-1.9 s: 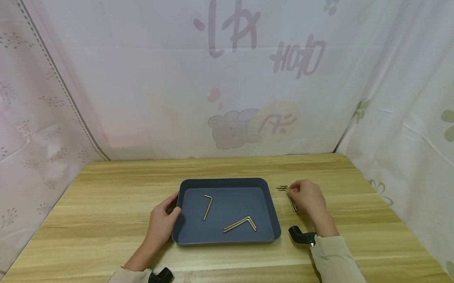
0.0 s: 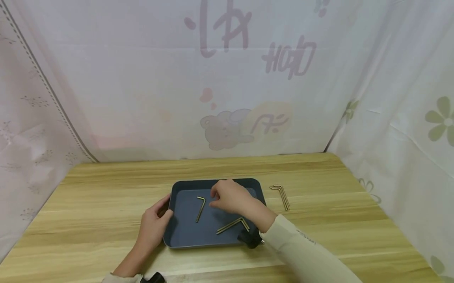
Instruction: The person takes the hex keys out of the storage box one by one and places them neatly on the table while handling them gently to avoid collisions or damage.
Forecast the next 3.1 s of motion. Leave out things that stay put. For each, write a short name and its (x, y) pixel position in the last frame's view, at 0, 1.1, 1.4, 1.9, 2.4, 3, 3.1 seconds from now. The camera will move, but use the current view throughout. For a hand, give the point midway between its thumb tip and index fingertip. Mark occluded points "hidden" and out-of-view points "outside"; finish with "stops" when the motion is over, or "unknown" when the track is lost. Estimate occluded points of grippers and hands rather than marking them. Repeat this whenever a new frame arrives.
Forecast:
brass hex key: (201, 208) (207, 211) (207, 209) (207, 210) (206, 207) (229, 196) (235, 195)
right hand: (218, 203) (210, 203) (212, 204) (210, 204) (210, 203) (234, 193) (239, 192)

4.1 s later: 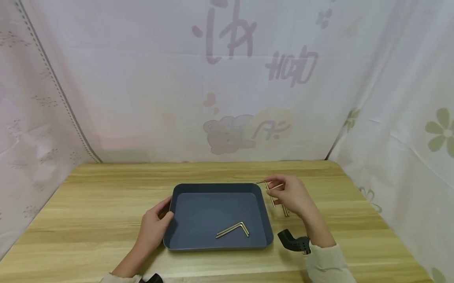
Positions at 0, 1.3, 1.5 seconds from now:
brass hex key: (270, 192) (289, 192) (289, 194)
right hand: (273, 185) (295, 189) (296, 190)

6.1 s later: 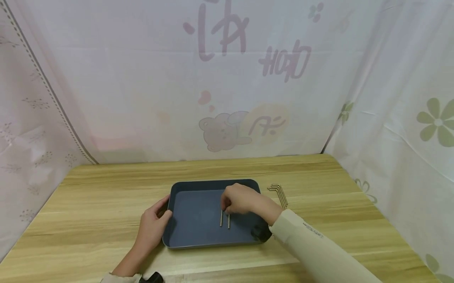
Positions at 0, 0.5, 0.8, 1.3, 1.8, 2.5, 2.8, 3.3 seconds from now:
brass hex key: (229, 217) (233, 211) (233, 210) (232, 206) (227, 204) (228, 203) (231, 198) (239, 193)
right hand: (233, 213) (234, 205) (236, 205) (237, 202) (236, 203) (235, 202) (238, 198) (243, 193)

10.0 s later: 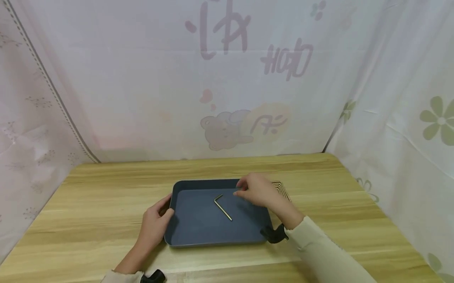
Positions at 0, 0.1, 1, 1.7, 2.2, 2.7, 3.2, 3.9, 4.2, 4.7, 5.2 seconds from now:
brass hex key: (220, 207) (220, 207) (221, 208) (222, 208) (222, 209) (222, 208) (219, 204) (219, 205) (220, 206) (222, 201) (237, 186)
right hand: (243, 192) (240, 194) (225, 201) (227, 205) (226, 203) (226, 205) (226, 202) (225, 204) (225, 205) (230, 201) (244, 187)

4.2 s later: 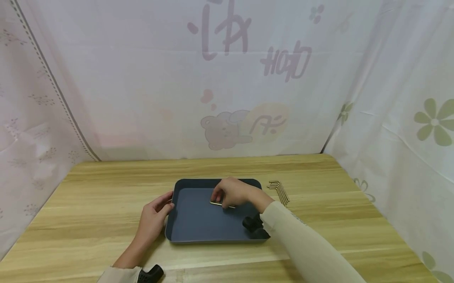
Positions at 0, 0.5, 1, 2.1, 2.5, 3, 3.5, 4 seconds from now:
brass hex key: (219, 204) (222, 200) (236, 184) (280, 178) (285, 177) (289, 180) (289, 184) (286, 187)
right hand: (225, 204) (229, 199) (243, 185) (285, 176) (291, 173) (294, 176) (295, 182) (293, 184)

